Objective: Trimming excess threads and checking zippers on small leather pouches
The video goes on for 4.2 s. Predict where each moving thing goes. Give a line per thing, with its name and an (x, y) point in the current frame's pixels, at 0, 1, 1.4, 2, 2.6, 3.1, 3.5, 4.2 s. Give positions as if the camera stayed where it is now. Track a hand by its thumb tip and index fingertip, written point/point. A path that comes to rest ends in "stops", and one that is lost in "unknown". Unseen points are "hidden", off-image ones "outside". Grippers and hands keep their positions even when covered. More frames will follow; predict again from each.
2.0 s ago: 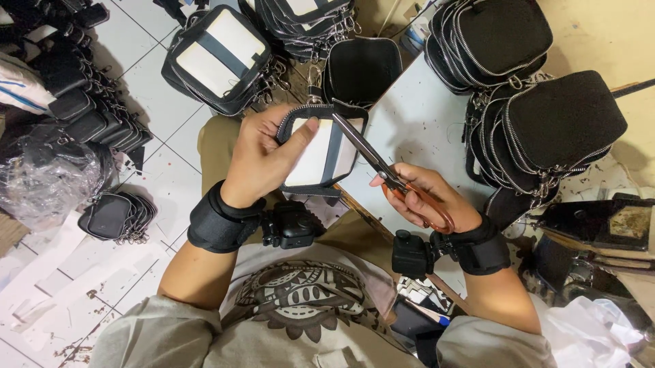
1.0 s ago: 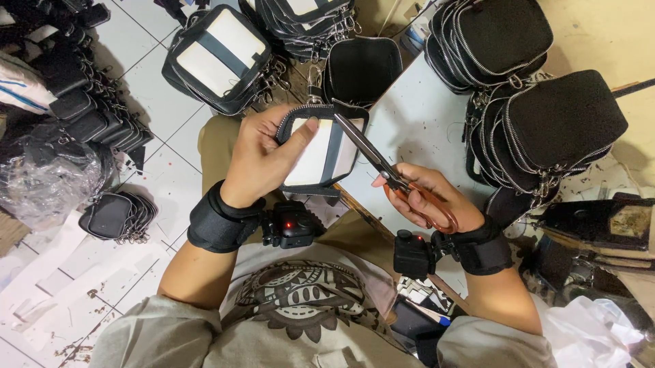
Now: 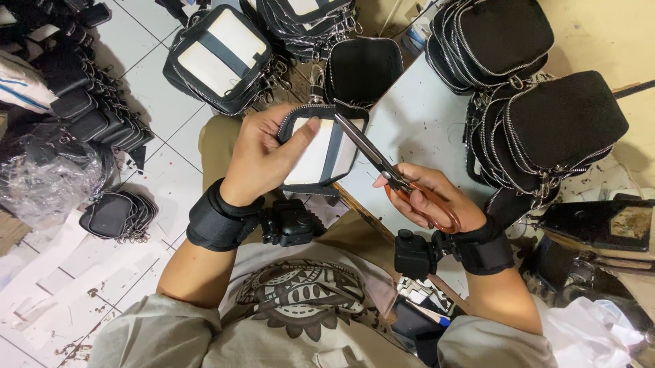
left hand: (315, 126)/(316, 111) (315, 139)/(321, 127) (313, 133)/(320, 122) (316, 132)/(321, 128) (314, 129)/(318, 126) (312, 132)/(317, 121) (312, 132)/(317, 121) (314, 130)/(317, 128)
right hand: (415, 191)/(383, 188) (423, 181)/(385, 188) (425, 187)/(388, 191) (424, 185)/(387, 191) (419, 187)/(384, 191) stops

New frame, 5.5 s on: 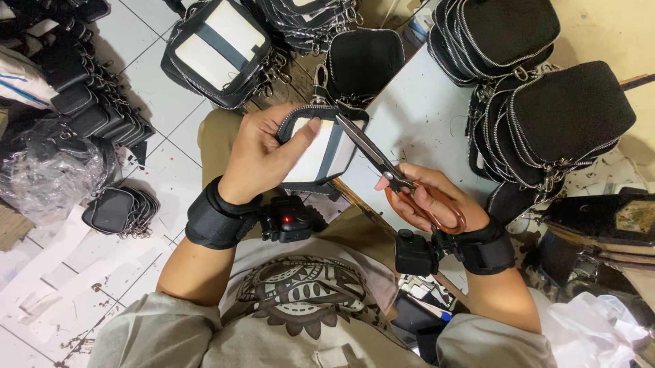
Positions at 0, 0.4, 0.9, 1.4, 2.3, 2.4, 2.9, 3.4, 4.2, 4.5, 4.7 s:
scissors with red-brown handles: (395, 178) (398, 178) (389, 177) (387, 177) (395, 171) (404, 164) (410, 161) (399, 152) stops
left hand: (314, 130)/(321, 121) (312, 136)/(320, 126) (303, 123)/(311, 111) (308, 120)/(313, 125) (307, 123)/(311, 114) (306, 121)/(310, 116) (304, 116)/(303, 120) (310, 109)/(313, 116) (322, 111)/(324, 118) (329, 106)/(328, 111) (327, 105)/(326, 107)
right hand: (418, 187)/(384, 189) (423, 182)/(390, 189) (397, 194)/(375, 181) (402, 191)/(376, 185) (413, 190)/(381, 183) (421, 181)/(388, 170) (411, 176)/(423, 167) (387, 141)/(381, 122) (349, 111)/(343, 109) (349, 109)/(353, 101) (359, 106)/(353, 97)

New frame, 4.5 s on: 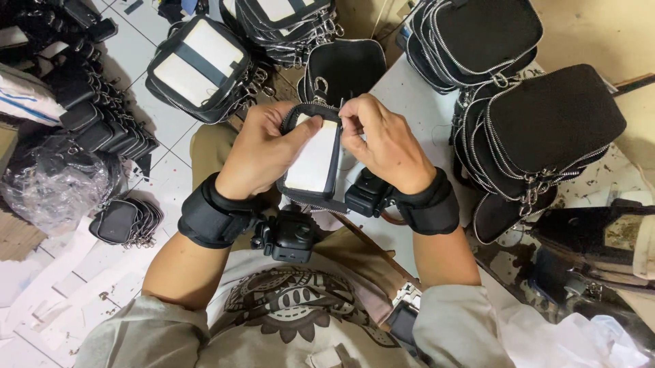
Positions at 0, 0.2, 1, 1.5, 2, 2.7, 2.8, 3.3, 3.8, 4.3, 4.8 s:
black leather zipper pouch panel with white lining: (315, 155) (318, 155) (317, 156) (321, 156) (320, 156) (320, 154) (320, 155) (359, 81) (338, 106) (343, 111) (342, 116)
left hand: (322, 120)/(322, 124) (320, 119)/(321, 120) (322, 120)/(326, 121) (318, 118)/(323, 120) (315, 120)/(319, 120) (316, 119)/(318, 117) (319, 125)/(324, 126) (313, 119)/(310, 93) (317, 120)/(321, 109) (327, 125)/(332, 118) (325, 125)/(331, 116)
right hand: (342, 122)/(345, 115) (350, 119)/(344, 110) (350, 120)/(346, 116) (354, 117)/(352, 114) (347, 125)/(343, 115) (350, 125)/(346, 104) (336, 135)/(336, 79) (402, 65)/(419, 48) (339, 112)/(341, 91) (347, 112)/(341, 109) (351, 110)/(347, 101)

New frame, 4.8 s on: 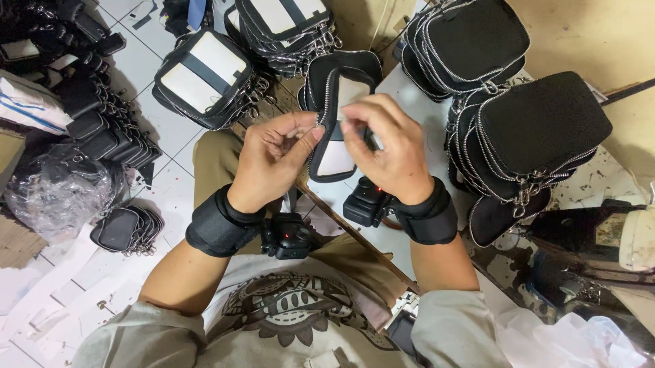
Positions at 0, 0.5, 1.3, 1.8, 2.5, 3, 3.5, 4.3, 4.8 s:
black leather zipper pouch panel with white lining: (338, 125) (333, 128) (335, 129) (334, 132) (335, 133) (343, 129) (327, 138) stops
right hand: (346, 119)/(343, 111) (341, 125)/(339, 126) (349, 124)/(346, 123) (353, 120)/(350, 114) (358, 114)/(358, 108) (384, 84)/(384, 71) (348, 115)/(343, 104) (346, 117)/(345, 109) (354, 116)/(351, 116)

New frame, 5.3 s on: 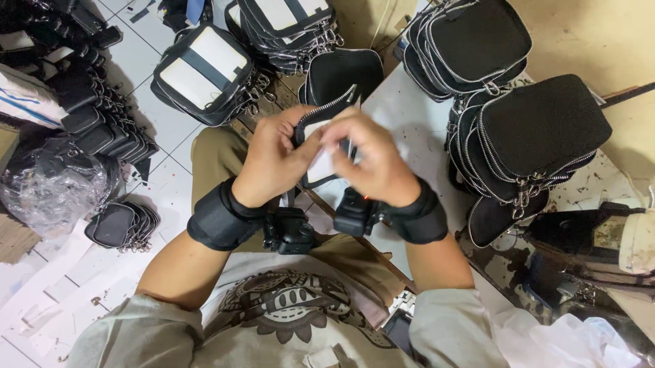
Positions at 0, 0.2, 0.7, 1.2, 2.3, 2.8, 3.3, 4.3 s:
black leather zipper pouch panel with white lining: (325, 137) (324, 139) (327, 91) (330, 79) (307, 104) (307, 104) (301, 95) (296, 104)
scissors with red-brown handles: hidden hidden (382, 180) (382, 180) (387, 163) (421, 173) (399, 188) (395, 184)
left hand: (319, 134)/(328, 119) (319, 136)/(325, 120) (318, 134)/(335, 121) (301, 139)/(305, 111) (324, 142)/(319, 114) (322, 144)/(315, 108) (330, 154)/(316, 111) (322, 154)/(314, 114)
right hand: (330, 146)/(323, 139) (359, 111)/(355, 103) (364, 102)/(360, 92) (372, 114)/(376, 107) (398, 194)/(395, 166) (411, 198)/(428, 165) (387, 210)/(397, 172) (392, 202)/(392, 170)

